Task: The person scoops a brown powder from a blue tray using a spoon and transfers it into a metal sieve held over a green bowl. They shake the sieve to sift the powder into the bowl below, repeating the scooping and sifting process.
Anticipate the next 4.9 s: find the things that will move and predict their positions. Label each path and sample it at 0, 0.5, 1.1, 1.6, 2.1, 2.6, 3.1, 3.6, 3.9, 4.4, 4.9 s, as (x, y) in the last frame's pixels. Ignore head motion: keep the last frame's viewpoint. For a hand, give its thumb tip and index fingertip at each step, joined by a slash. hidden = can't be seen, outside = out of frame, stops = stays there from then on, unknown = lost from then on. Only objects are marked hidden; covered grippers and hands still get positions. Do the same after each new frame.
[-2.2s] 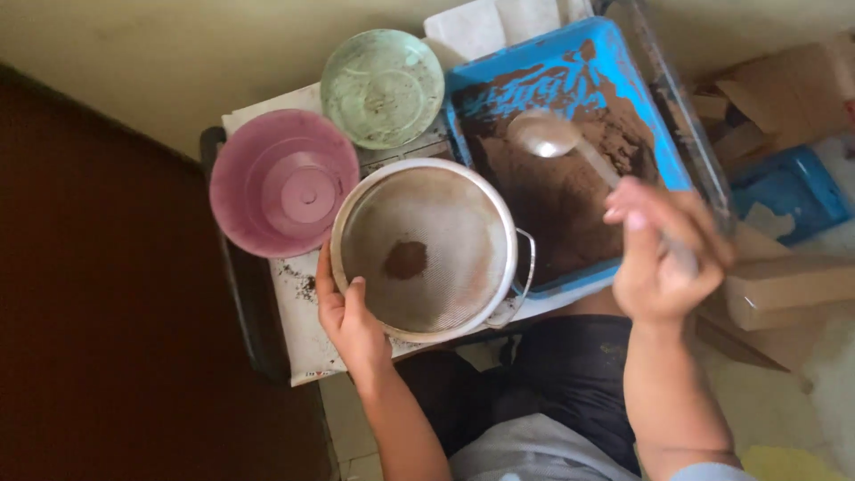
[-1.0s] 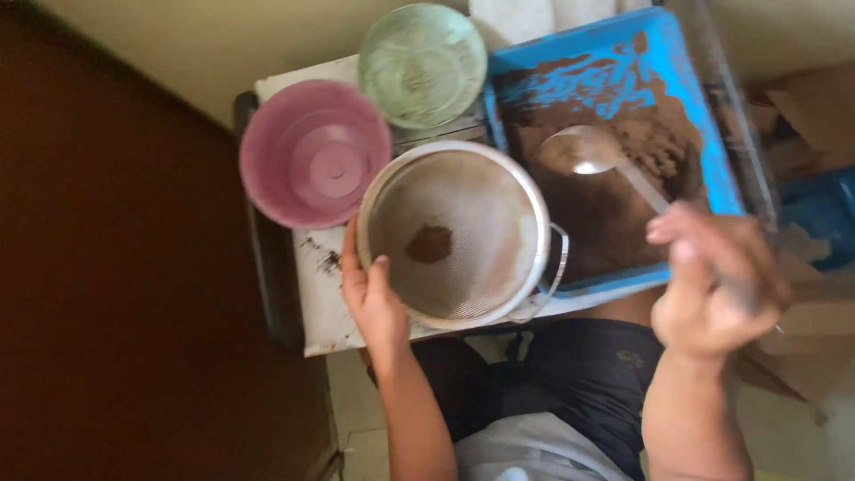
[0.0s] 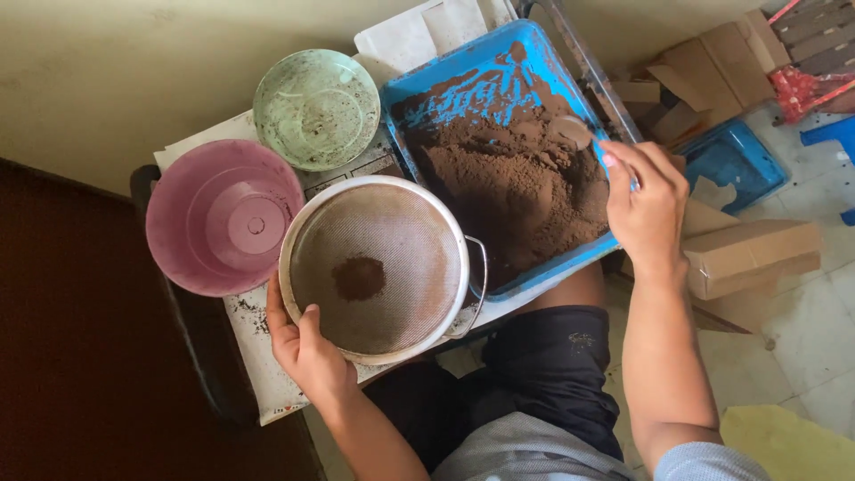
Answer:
metal spoon: (597, 147) (550, 162) (612, 132) (595, 150) (529, 189) (609, 139) (593, 150) (486, 213) (574, 157) (614, 143) (604, 149)
right hand: (614, 152)/(602, 145) (601, 192)/(588, 178) (642, 152)/(629, 143) (615, 159)/(604, 155) (582, 228)/(560, 212) (647, 168)/(631, 156) (613, 159)/(603, 155) (538, 249)/(519, 241) (612, 192)/(596, 175) (633, 156)/(621, 148) (644, 170)/(620, 171)

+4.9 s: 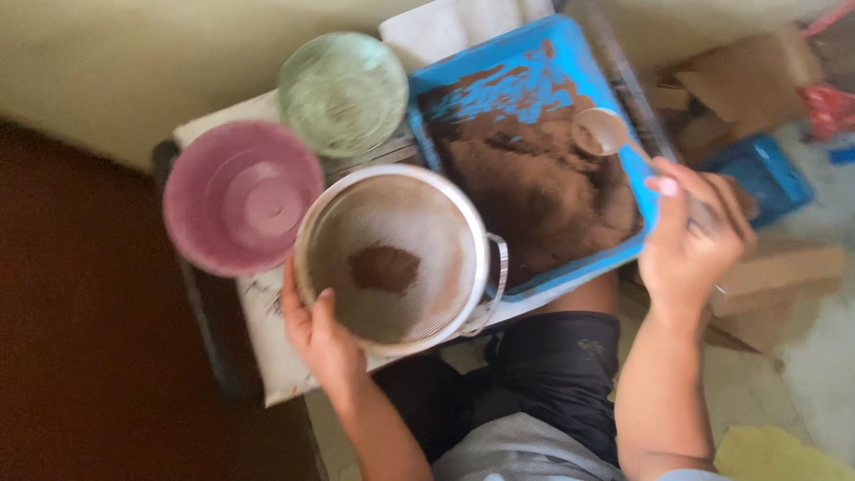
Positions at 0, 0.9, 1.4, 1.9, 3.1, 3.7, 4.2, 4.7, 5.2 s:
metal spoon: (637, 154) (646, 139) (630, 151) (561, 174) (646, 153) (512, 187) (641, 150) (651, 137) (614, 131)
left hand: (329, 294)/(290, 261) (324, 296)/(290, 259) (323, 295)/(289, 259) (324, 294)/(291, 256) (336, 283)/(295, 265) (324, 292)/(288, 266) (315, 275)/(286, 248) (309, 275)/(291, 245) (307, 271)/(291, 236)
right hand: (678, 178)/(651, 178) (667, 159)/(655, 149) (654, 160)/(639, 159) (619, 260)/(593, 230) (669, 156)/(653, 152) (585, 234)/(555, 223) (678, 160)/(659, 160) (679, 148)/(663, 143) (626, 136)/(614, 125)

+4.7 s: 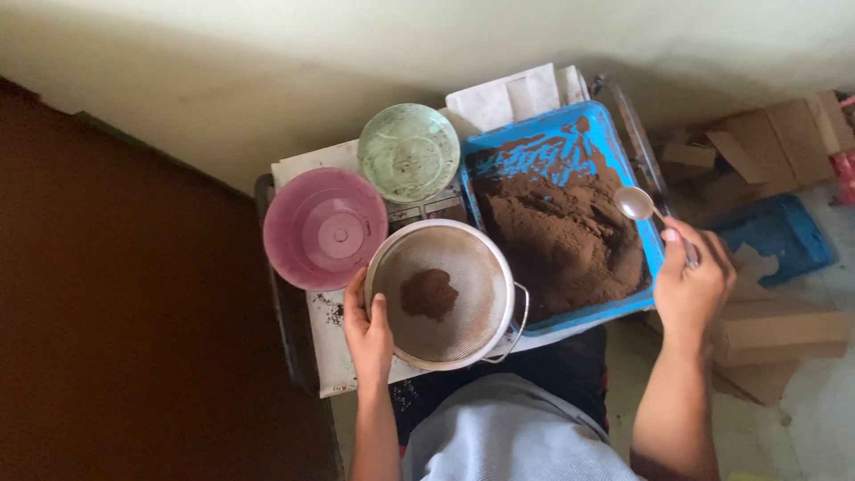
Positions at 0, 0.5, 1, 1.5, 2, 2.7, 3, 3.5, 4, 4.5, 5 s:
metal spoon: (659, 218) (630, 208) (617, 210) (630, 203) (648, 202) (616, 203) (524, 254) (660, 195) (613, 200) (582, 210) (586, 205)
right hand: (679, 230)/(667, 224) (639, 213)/(630, 204) (646, 234)/(633, 223) (660, 239)/(645, 225) (663, 212)/(653, 203) (633, 216)/(626, 209) (566, 288)/(549, 281) (677, 207)/(665, 200) (623, 207)/(614, 196) (606, 229)/(595, 218) (617, 229)/(602, 218)

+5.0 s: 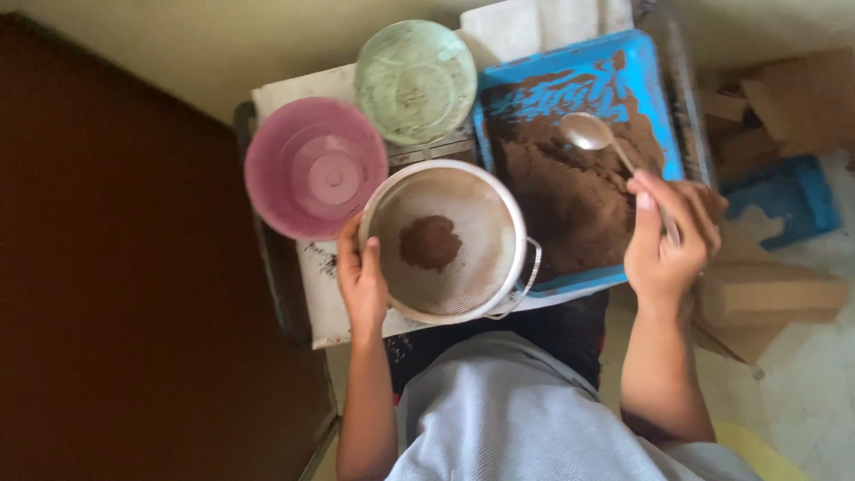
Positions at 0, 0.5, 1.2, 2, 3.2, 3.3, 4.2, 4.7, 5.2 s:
metal spoon: (621, 158) (592, 151) (584, 156) (630, 158) (592, 174) (618, 164) (636, 168) (623, 169) (647, 181)
right hand: (654, 189)/(637, 175) (606, 176)/(598, 156) (610, 181)/(597, 166) (650, 181)/(644, 165) (641, 220)/(622, 205) (657, 197)/(639, 186) (675, 198)/(656, 189) (665, 212)/(646, 195) (668, 195)/(654, 191)

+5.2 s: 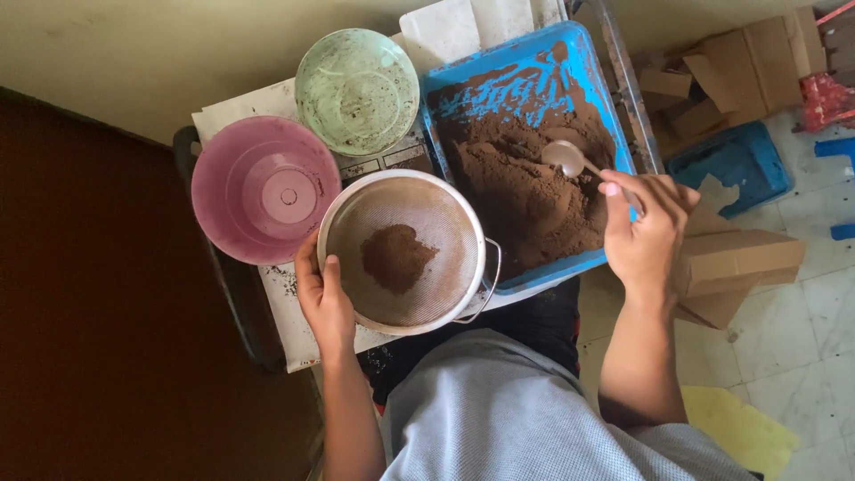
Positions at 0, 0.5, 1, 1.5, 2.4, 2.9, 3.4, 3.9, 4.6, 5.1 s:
metal spoon: (592, 170) (586, 161) (587, 155) (573, 169) (619, 163) (612, 166) (573, 162) (591, 167) (550, 168) (600, 166)
right hand: (613, 182)/(600, 179) (627, 192)/(611, 181) (617, 180)/(602, 170) (597, 182)/(585, 175) (650, 184)/(636, 174) (645, 187)/(631, 178) (616, 206)/(602, 186) (616, 180)/(602, 173) (593, 208)/(578, 191) (623, 178)/(608, 173)

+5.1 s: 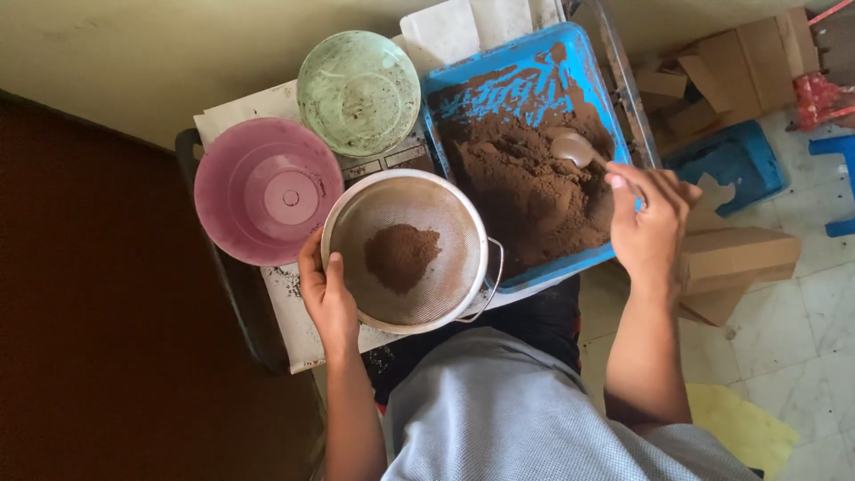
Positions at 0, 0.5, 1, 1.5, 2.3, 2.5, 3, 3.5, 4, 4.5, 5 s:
metal spoon: (598, 163) (575, 164) (615, 144) (603, 156) (612, 150) (624, 150) (603, 154) (529, 162) (606, 154) (590, 157) (585, 143)
right hand: (621, 174)/(606, 170) (619, 193)/(602, 183) (645, 169)/(630, 159) (630, 168)/(616, 165) (644, 172)/(627, 165) (646, 172)/(632, 158) (629, 169)/(616, 164) (575, 210)/(557, 196) (625, 169)/(612, 159) (620, 176)/(606, 170) (620, 187)/(605, 171)

